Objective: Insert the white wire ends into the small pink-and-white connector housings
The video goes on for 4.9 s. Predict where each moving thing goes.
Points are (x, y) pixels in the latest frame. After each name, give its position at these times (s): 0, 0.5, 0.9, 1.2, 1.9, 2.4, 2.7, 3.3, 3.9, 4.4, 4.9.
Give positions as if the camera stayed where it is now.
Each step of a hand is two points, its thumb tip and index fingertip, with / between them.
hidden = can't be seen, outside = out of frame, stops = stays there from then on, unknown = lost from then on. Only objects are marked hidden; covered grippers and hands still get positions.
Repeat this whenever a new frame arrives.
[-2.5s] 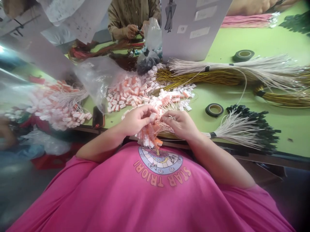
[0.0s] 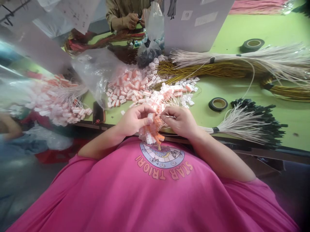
small pink-and-white connector housing: hidden hidden hidden hidden hidden hidden (137, 113) (149, 114) (153, 115) (156, 115) (157, 116)
left hand: (155, 120)/(155, 113) (154, 119)/(155, 113) (156, 118)/(157, 114) (156, 120)/(158, 114) (144, 113)/(146, 109) (127, 114)/(126, 110) (139, 117)/(136, 113) (152, 116)/(152, 108) (152, 117)/(155, 111) (154, 118)/(157, 112) (156, 119)/(159, 115)
right hand: (163, 117)/(163, 121) (165, 119)/(162, 121) (165, 119)/(161, 121) (163, 120)/(160, 123) (162, 115)/(161, 119) (162, 118)/(162, 118) (161, 117)/(157, 113) (162, 119)/(159, 122) (163, 120)/(159, 121) (164, 121)/(161, 124) (164, 120)/(159, 122)

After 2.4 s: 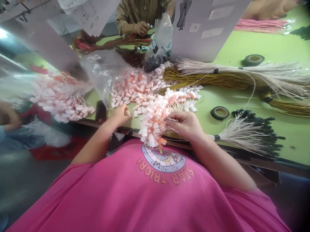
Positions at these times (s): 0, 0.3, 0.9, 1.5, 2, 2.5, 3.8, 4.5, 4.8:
small pink-and-white connector housing: hidden (143, 115) (155, 117) (158, 118) (161, 118) (162, 120) hidden hidden hidden
small pink-and-white connector housing: hidden hidden hidden hidden hidden hidden (145, 119) (157, 121) (159, 122)
left hand: (130, 115)/(129, 111) (145, 119)/(142, 115) (157, 119)/(157, 112) (157, 120)/(160, 114) (159, 121)/(162, 116) (161, 123)/(164, 118) (144, 114)/(143, 116) (159, 124)/(163, 119) (160, 125)/(162, 121)
right hand: (166, 121)/(166, 122) (166, 121)/(162, 117) (167, 123)/(163, 126) (167, 124)/(163, 125) (168, 125)/(165, 128) (168, 124)/(163, 125) (167, 122)/(166, 124) (168, 123)/(166, 126) (167, 125)/(164, 128)

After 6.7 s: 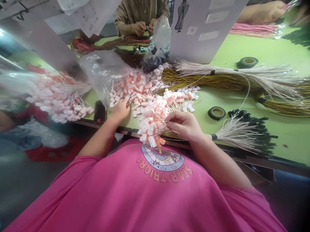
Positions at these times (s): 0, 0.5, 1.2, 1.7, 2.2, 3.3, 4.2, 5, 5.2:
small pink-and-white connector housing: hidden (136, 110) (158, 120) (159, 121) (159, 120) hidden hidden hidden hidden
small pink-and-white connector housing: hidden hidden hidden hidden hidden (141, 108) (160, 119) (161, 121) (161, 121)
left hand: (129, 106)/(128, 103) (136, 110)/(135, 108) (156, 124)/(160, 120) (157, 123)/(159, 120) (160, 123)/(161, 121) (141, 110)/(143, 105) (159, 123)/(162, 118) (158, 125)/(164, 122) (159, 123)/(163, 121)
right hand: (167, 124)/(166, 123) (165, 123)/(162, 125) (165, 123)/(164, 126) (164, 123)/(164, 128) (164, 124)/(162, 128) (165, 121)/(164, 124) (167, 122)/(166, 128) stops

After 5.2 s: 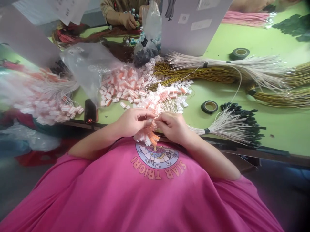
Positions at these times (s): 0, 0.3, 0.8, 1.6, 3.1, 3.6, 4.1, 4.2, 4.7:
white wire bundle with pink connectors and black ends: (199, 131) (198, 131) (193, 125) outside hidden hidden (50, 101) stops
white wire bundle with black ends and bare tips: hidden hidden hidden hidden hidden hidden (262, 132) (216, 123) (181, 112)
left hand: (151, 121)/(155, 118) (149, 124)/(154, 124) (143, 123)/(144, 105) (129, 39)/(132, 33) unknown
right hand: (158, 121)/(158, 128) (158, 124)/(159, 131) (203, 128)/(204, 129) unknown

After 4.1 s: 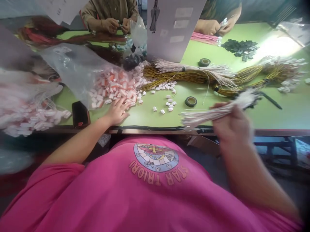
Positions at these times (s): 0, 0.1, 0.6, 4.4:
white wire bundle with black ends and bare tips: (227, 110) (201, 108) (178, 102) (176, 121)
large clear plastic bag: (75, 70) (75, 70) (75, 70) (98, 72)
left hand: (129, 113)/(130, 104) (129, 112)/(130, 103) (145, 125)/(145, 104) (69, 113)/(51, 85)
right hand: (220, 105)/(218, 104) (197, 108)/(196, 107) (157, 110)/(162, 105) (103, 78)/(105, 72)

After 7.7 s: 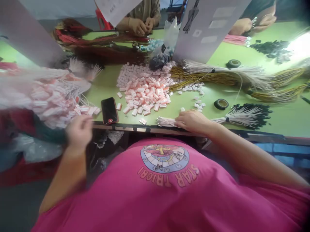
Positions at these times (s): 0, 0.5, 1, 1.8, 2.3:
small pink-and-white connector housing: (143, 121) (146, 119) (153, 112) (168, 106) (168, 107)
right hand: (175, 122)/(176, 122) (171, 120)/(170, 122) (177, 110)/(178, 110) (177, 106)/(176, 110) (176, 107)/(174, 110)

